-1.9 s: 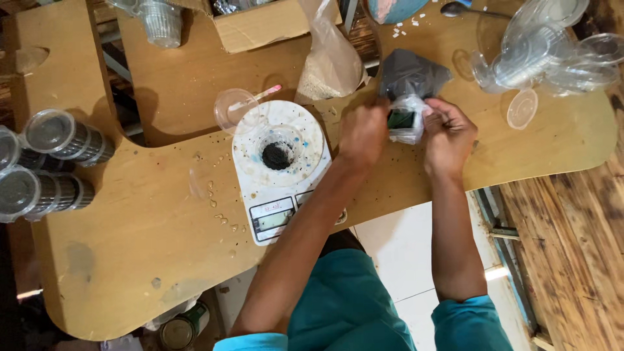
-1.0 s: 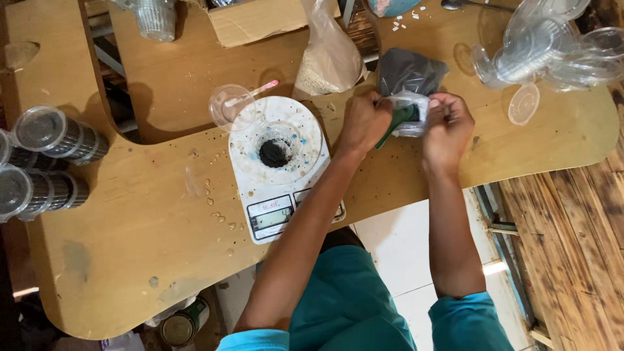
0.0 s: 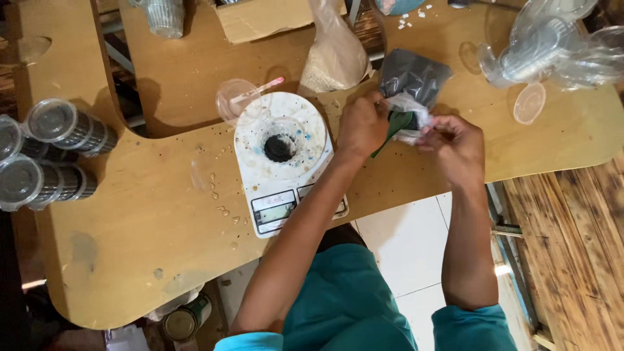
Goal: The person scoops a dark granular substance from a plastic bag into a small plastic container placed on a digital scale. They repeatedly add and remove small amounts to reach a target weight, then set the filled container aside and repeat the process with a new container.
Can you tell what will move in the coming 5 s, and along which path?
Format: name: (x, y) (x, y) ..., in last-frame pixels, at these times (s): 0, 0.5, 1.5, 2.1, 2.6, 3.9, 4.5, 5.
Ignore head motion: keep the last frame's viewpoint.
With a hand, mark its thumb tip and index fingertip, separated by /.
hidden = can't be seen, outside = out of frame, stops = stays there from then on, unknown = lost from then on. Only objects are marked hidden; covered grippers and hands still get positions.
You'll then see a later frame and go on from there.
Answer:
green plastic spoon: (391, 132) (391, 132) (391, 132) (391, 132) (394, 120) (387, 138) (390, 140) (388, 145)
left hand: (382, 98)/(383, 101) (377, 105)/(385, 110) (381, 109)/(374, 98) (389, 110)/(390, 105) (386, 107)/(387, 97) (222, 137)/(211, 110) (230, 134)/(220, 117) (233, 136)/(224, 121)
right hand: (423, 131)/(425, 123) (433, 119)/(436, 116) (418, 124)/(423, 110) (412, 131)/(429, 115) (382, 136)/(381, 129) (394, 143)/(395, 140) (391, 139)/(391, 138) (390, 148)/(392, 150)

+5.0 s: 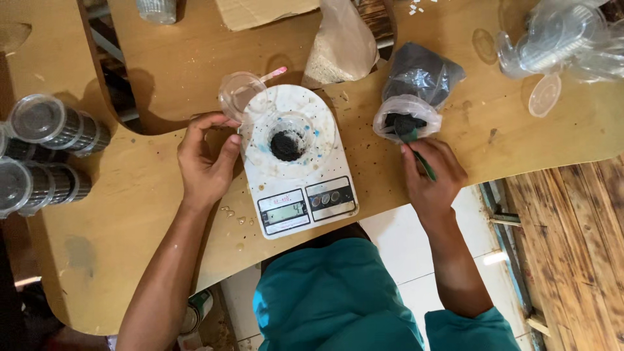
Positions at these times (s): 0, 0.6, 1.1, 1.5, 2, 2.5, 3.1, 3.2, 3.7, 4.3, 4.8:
green plastic spoon: (414, 149) (332, 162) (309, 158) (420, 147) (414, 137) (411, 139) (415, 147) (417, 149) (357, 158) (322, 155) (428, 138)
left hand: (238, 134)/(227, 118) (240, 137)/(228, 120) (237, 145)/(219, 117) (234, 156)/(226, 120) (234, 161)/(231, 122) (237, 163)/(230, 116) (240, 162)/(232, 115) (241, 161)/(233, 115) (244, 167)/(233, 118) stops
right hand: (404, 145)/(407, 147) (321, 162)/(325, 160) (307, 160)/(294, 156) (406, 145)/(409, 146) (408, 133)/(406, 132) (405, 134)/(404, 127) (405, 143)/(405, 140) (407, 147)/(407, 143) (348, 157)/(347, 154) (317, 155)/(303, 151) (424, 133)/(417, 141)

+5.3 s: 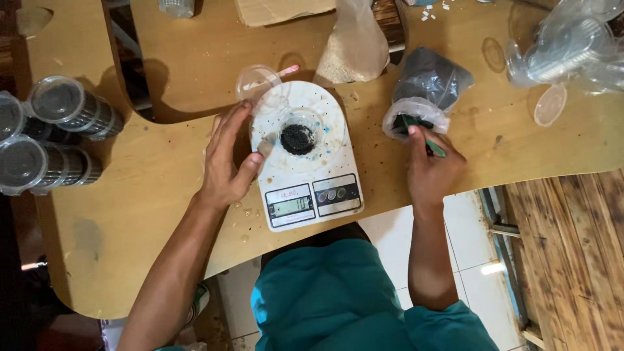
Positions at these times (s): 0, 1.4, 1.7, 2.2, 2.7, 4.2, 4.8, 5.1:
green plastic spoon: (422, 137) (407, 162) (357, 160) (338, 151) (435, 140) (400, 160) (325, 150) (390, 144)
left hand: (256, 157)/(248, 107) (261, 154)/(254, 109) (266, 154)/(256, 109) (265, 157)/(258, 112) (267, 154)/(264, 114) stops
right hand: (411, 128)/(413, 127) (398, 156)/(396, 151) (348, 156)/(346, 148) (330, 152)/(320, 144) (426, 136)/(426, 141) (390, 154)/(389, 149) (326, 150)/(310, 139) (374, 143)/(373, 138)

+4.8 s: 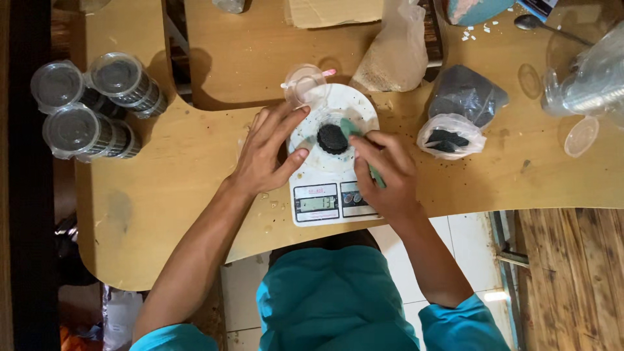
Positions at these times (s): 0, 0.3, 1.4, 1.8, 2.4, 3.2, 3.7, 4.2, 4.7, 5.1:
green plastic spoon: (363, 151) (425, 153) (456, 156) (455, 163) (394, 160) (450, 158) (457, 151) (460, 157) (456, 167) (407, 162)
right hand: (363, 152)/(350, 139) (409, 151)/(409, 146) (448, 148)/(448, 141) (447, 160)/(445, 154) (388, 155)/(384, 146) (436, 155)/(433, 150) (452, 145)/(450, 137) (450, 147)/(450, 141) (449, 160)/(447, 155) (398, 154)/(397, 148)

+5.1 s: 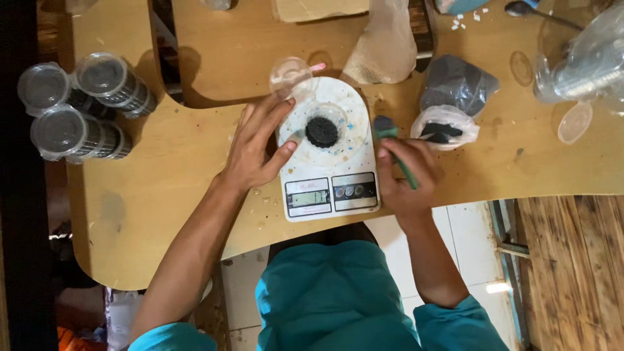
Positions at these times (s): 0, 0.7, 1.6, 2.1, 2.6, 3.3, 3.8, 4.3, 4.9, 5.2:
green plastic spoon: (395, 152) (377, 141) (450, 142) (450, 148) (443, 164) (337, 151) (416, 147) (454, 145) (457, 150) (453, 151)
right hand: (386, 145)/(385, 138) (367, 143)/(362, 133) (441, 135)/(437, 129) (444, 136)/(442, 129) (435, 159)/(435, 150) (338, 150)/(327, 141) (397, 149)/(397, 143) (445, 144)/(443, 138) (452, 141)/(450, 132) (446, 145)/(443, 139)

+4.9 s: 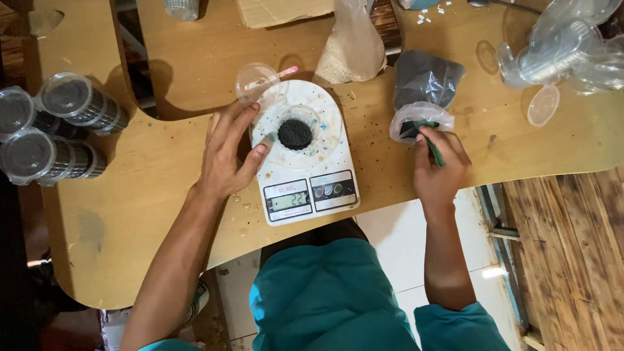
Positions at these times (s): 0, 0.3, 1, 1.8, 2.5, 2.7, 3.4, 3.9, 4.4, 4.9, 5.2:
green plastic spoon: (429, 142) (425, 144) (420, 160) (320, 144) (437, 144) (441, 142) (428, 139) (428, 143) (425, 155) (358, 156) (319, 149)
right hand: (424, 134)/(420, 126) (419, 139)/(414, 133) (413, 155)/(409, 151) (321, 142)/(307, 139) (426, 143)/(423, 145) (432, 145)/(428, 141) (418, 134)/(416, 126) (421, 135)/(417, 128) (417, 151)/(413, 146) (351, 153)/(346, 146) (320, 147)/(308, 144)

